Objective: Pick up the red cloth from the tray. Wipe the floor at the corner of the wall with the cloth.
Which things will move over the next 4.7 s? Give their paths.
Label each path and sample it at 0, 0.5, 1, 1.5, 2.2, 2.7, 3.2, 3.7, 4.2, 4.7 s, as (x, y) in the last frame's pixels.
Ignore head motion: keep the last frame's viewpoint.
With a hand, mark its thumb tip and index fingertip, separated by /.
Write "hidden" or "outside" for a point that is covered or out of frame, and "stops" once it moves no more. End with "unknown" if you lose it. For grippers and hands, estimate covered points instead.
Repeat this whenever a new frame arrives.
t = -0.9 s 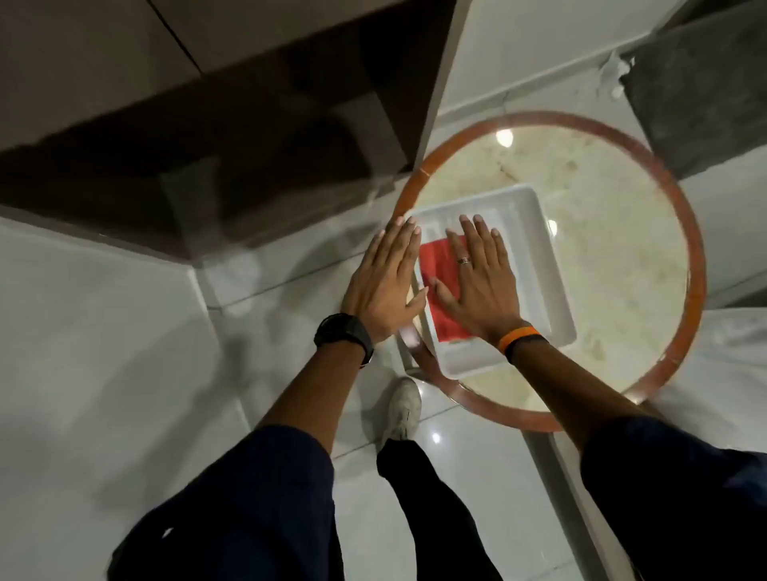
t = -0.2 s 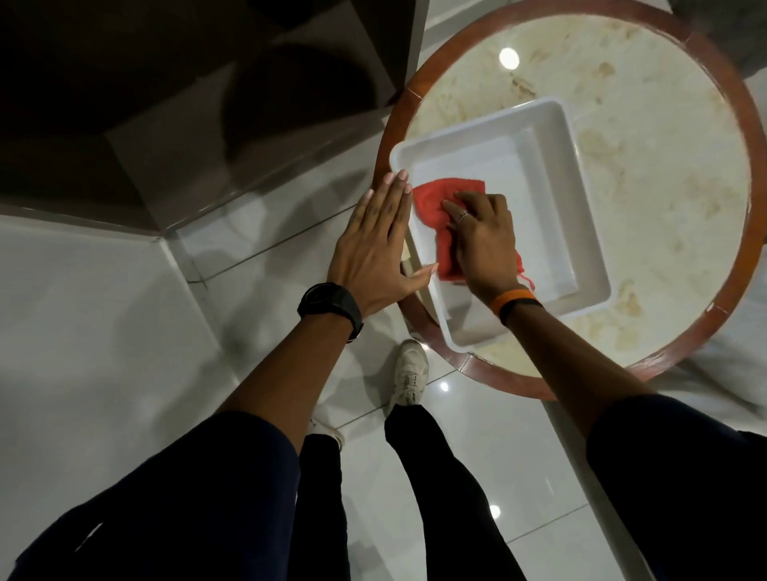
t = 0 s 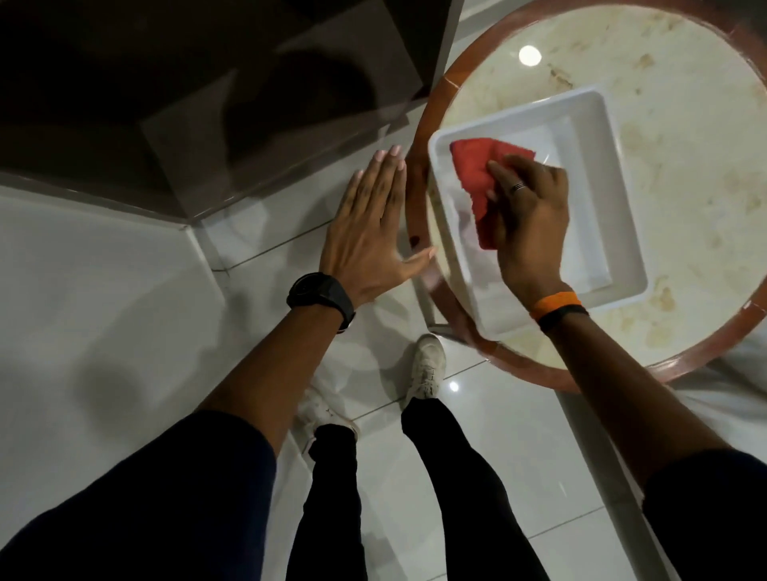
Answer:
red cloth: (487, 189) (275, 302) (248, 330) (237, 306) (232, 299) (256, 344) (268, 375) (269, 382) (284, 405) (321, 294)
left hand: (428, 243)/(384, 165) (235, 333)/(208, 282) (229, 337)/(217, 294) (224, 325)/(221, 286) (226, 334)/(220, 289) (240, 358)/(232, 313) (249, 381)/(243, 336) (257, 394)/(251, 349) (259, 402)/(246, 355) (306, 316)/(273, 257)
right hand: (499, 190)/(497, 160) (284, 301)/(283, 283) (246, 324)/(247, 308) (229, 297)/(238, 287) (231, 288)/(235, 281) (253, 339)/(260, 329) (262, 367)/(268, 356) (265, 375)/(273, 365) (284, 384)/(281, 384) (332, 292)/(334, 267)

